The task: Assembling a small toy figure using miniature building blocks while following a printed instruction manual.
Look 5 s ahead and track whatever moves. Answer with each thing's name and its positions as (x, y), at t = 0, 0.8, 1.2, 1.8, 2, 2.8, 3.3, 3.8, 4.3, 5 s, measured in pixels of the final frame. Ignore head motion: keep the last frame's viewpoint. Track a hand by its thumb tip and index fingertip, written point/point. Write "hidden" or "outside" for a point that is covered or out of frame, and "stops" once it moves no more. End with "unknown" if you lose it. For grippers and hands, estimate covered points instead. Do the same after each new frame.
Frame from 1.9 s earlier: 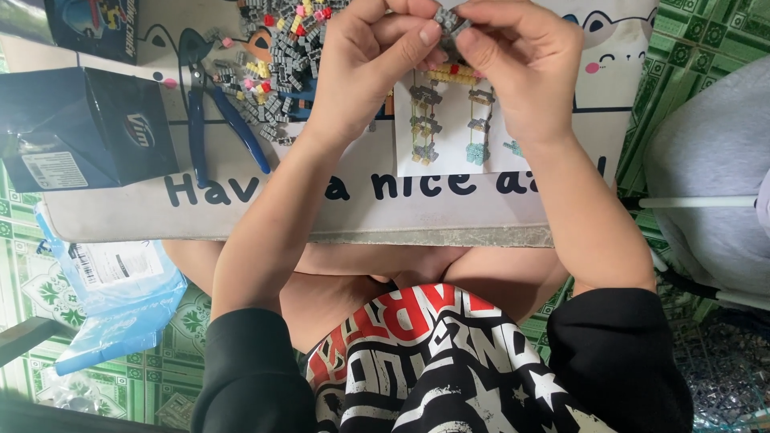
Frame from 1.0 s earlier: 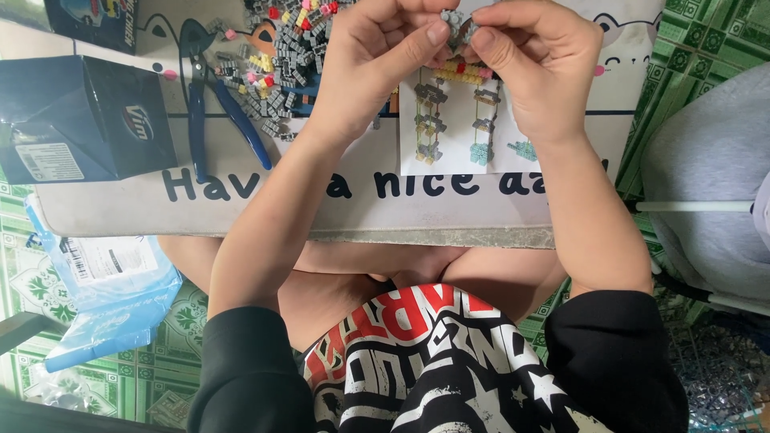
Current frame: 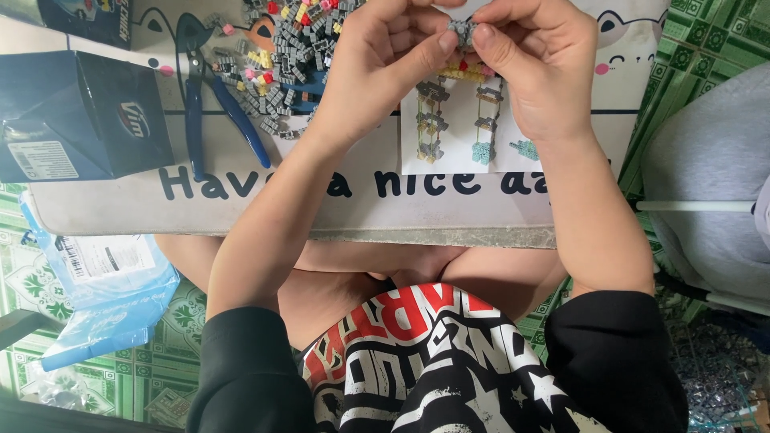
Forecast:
small grey block assembly: (462, 30) (460, 34) (457, 39) (456, 39) (456, 41) (455, 46) (455, 48) (454, 50) (454, 50) (451, 45)
left hand: (450, 46)/(452, 14) (451, 47)/(460, 21) (452, 47)/(464, 29) (451, 50)/(462, 29) (452, 50)/(462, 29) (449, 55)/(459, 34) (448, 57)/(457, 31) (448, 62)/(457, 34) (446, 58)/(456, 35) (448, 51)/(450, 32)
right hand: (477, 38)/(485, 20) (474, 38)/(486, 21) (470, 45)/(478, 28) (469, 44)/(480, 29) (466, 46)/(480, 29) (465, 54)/(477, 41) (468, 56)/(483, 39) (467, 59)/(482, 41) (465, 57)/(481, 43) (459, 56)/(471, 50)

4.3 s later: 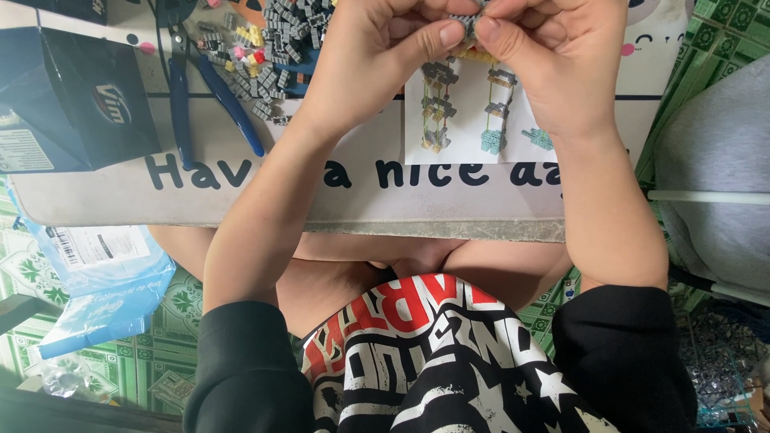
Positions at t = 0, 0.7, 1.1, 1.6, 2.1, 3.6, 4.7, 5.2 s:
small grey block assembly: (466, 24) (462, 18) outside (470, 5) (476, 17) hidden hidden hidden
tiny yellow brick: hidden hidden hidden hidden hidden hidden (387, 4) outside
left hand: (457, 33)/(469, 7) (459, 25)/(462, 4) (444, 5)/outside (449, 10)/outside (463, 26)/outside outside outside outside
right hand: (477, 33)/(495, 17) (470, 32)/(484, 24) outside (480, 19)/(489, 17) (499, 24)/(490, 18) (348, 75)/outside (386, 7)/outside outside

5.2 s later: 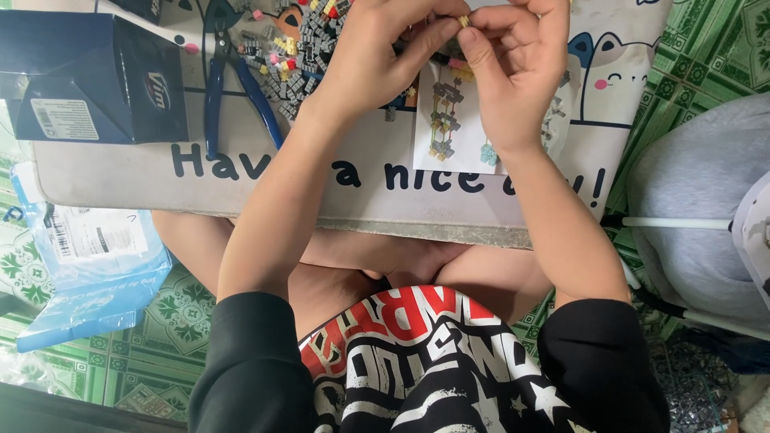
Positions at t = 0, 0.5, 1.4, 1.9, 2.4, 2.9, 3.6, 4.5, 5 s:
tiny yellow brick: (463, 22) hidden hidden hidden (489, 31) (485, 34) (479, 37) hidden hidden
left hand: (453, 27)/(462, 13) outside unknown
right hand: (462, 35)/outside (445, 29)/(448, 21) (541, 5)/outside (543, 9)/(537, 1) (490, 40)/(492, 19) (489, 38)/(492, 27) (486, 41)/(487, 26) (483, 40)/(485, 32) (508, 28)/(501, 13)

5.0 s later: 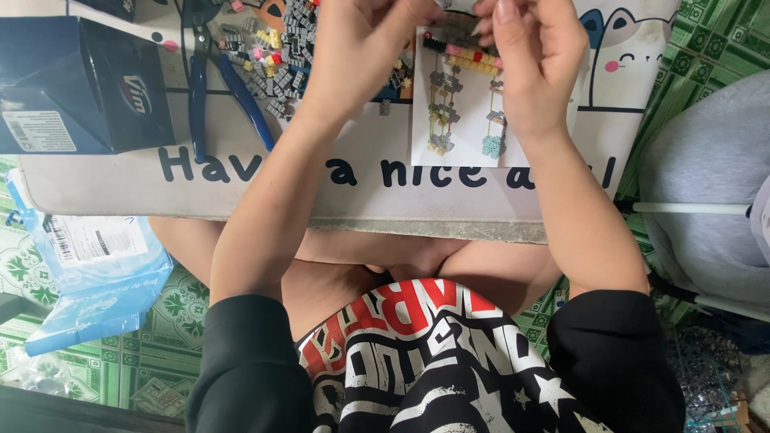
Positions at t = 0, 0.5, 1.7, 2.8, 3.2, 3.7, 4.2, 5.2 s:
tiny yellow brick: hidden hidden (477, 7) (467, 17) (467, 19) (465, 20) (463, 19) (466, 27)
left hand: outside outside outside (443, 20)/(436, 20) (444, 25)/(437, 13) (445, 28)/(433, 7) (448, 26)/(433, 14) (449, 33)/(437, 24)
right hand: (502, 8)/outside (396, 70)/(386, 55) (471, 22)/(483, 13) (467, 28)/(475, 12) (468, 31)/(475, 12) (466, 30)/(473, 17) (466, 28)/(473, 21) (471, 36)/(479, 27)

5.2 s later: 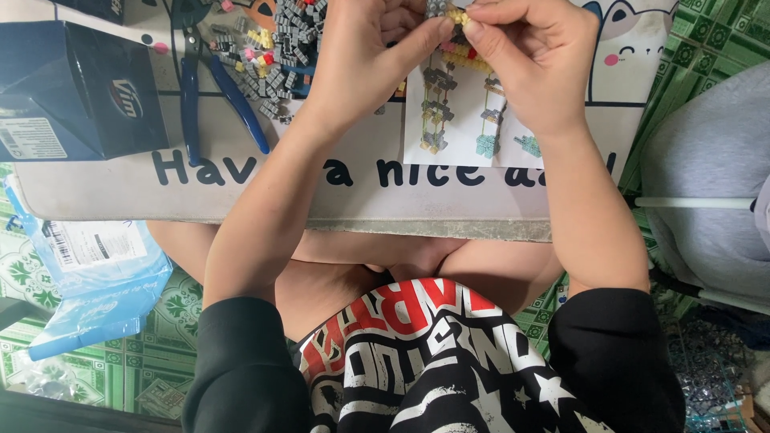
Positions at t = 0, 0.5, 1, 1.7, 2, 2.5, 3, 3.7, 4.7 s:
small grey block assembly: (438, 8) (439, 8) (448, 11) (451, 11) (452, 11) hidden hidden outside (443, 4)
tiny yellow brick: (452, 14) (453, 13) (465, 17) (469, 13) (470, 16) hidden hidden hidden hidden
tiny yellow brick: (462, 18) (462, 16) (479, 15) (482, 9) (483, 14) hidden hidden outside (460, 16)
tiny grey brick: hidden hidden hidden hidden hidden hidden hidden (474, 1) (470, 18)
left hand: (444, 26)/(432, 16) (445, 25)/(435, 11) (456, 30)/(443, 8) (463, 27)/(444, 26) (463, 26)/(441, 32) outside outside (434, 1)/outside (442, 16)/(454, 26)
right hand: (467, 28)/(475, 18) (470, 22)/(473, 13) (475, 27)/(475, 6) (477, 24)/(474, 11) (474, 23)/(475, 24) (398, 91)/(395, 83) (383, 94)/(388, 93) (481, 19)/outside (475, 31)/(479, 9)

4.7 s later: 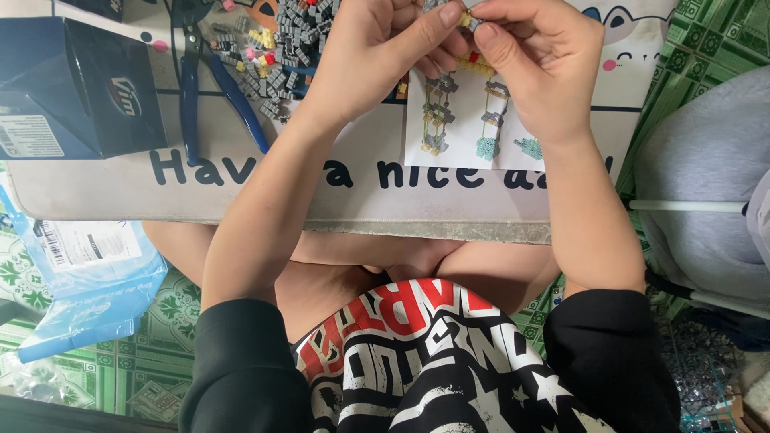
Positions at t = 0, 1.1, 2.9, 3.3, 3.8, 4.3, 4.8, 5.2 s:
tiny yellow brick: (464, 19) (469, 17) hidden hidden hidden hidden (447, 13) (446, 16)
right hand: (478, 34)/(483, 13) (480, 34)/(485, 18) (388, 101)/(388, 72) (384, 93)/(382, 79) (388, 91)/(385, 79) (434, 65)/(439, 57) (495, 23)/(496, 1) (494, 24)/(497, 0)

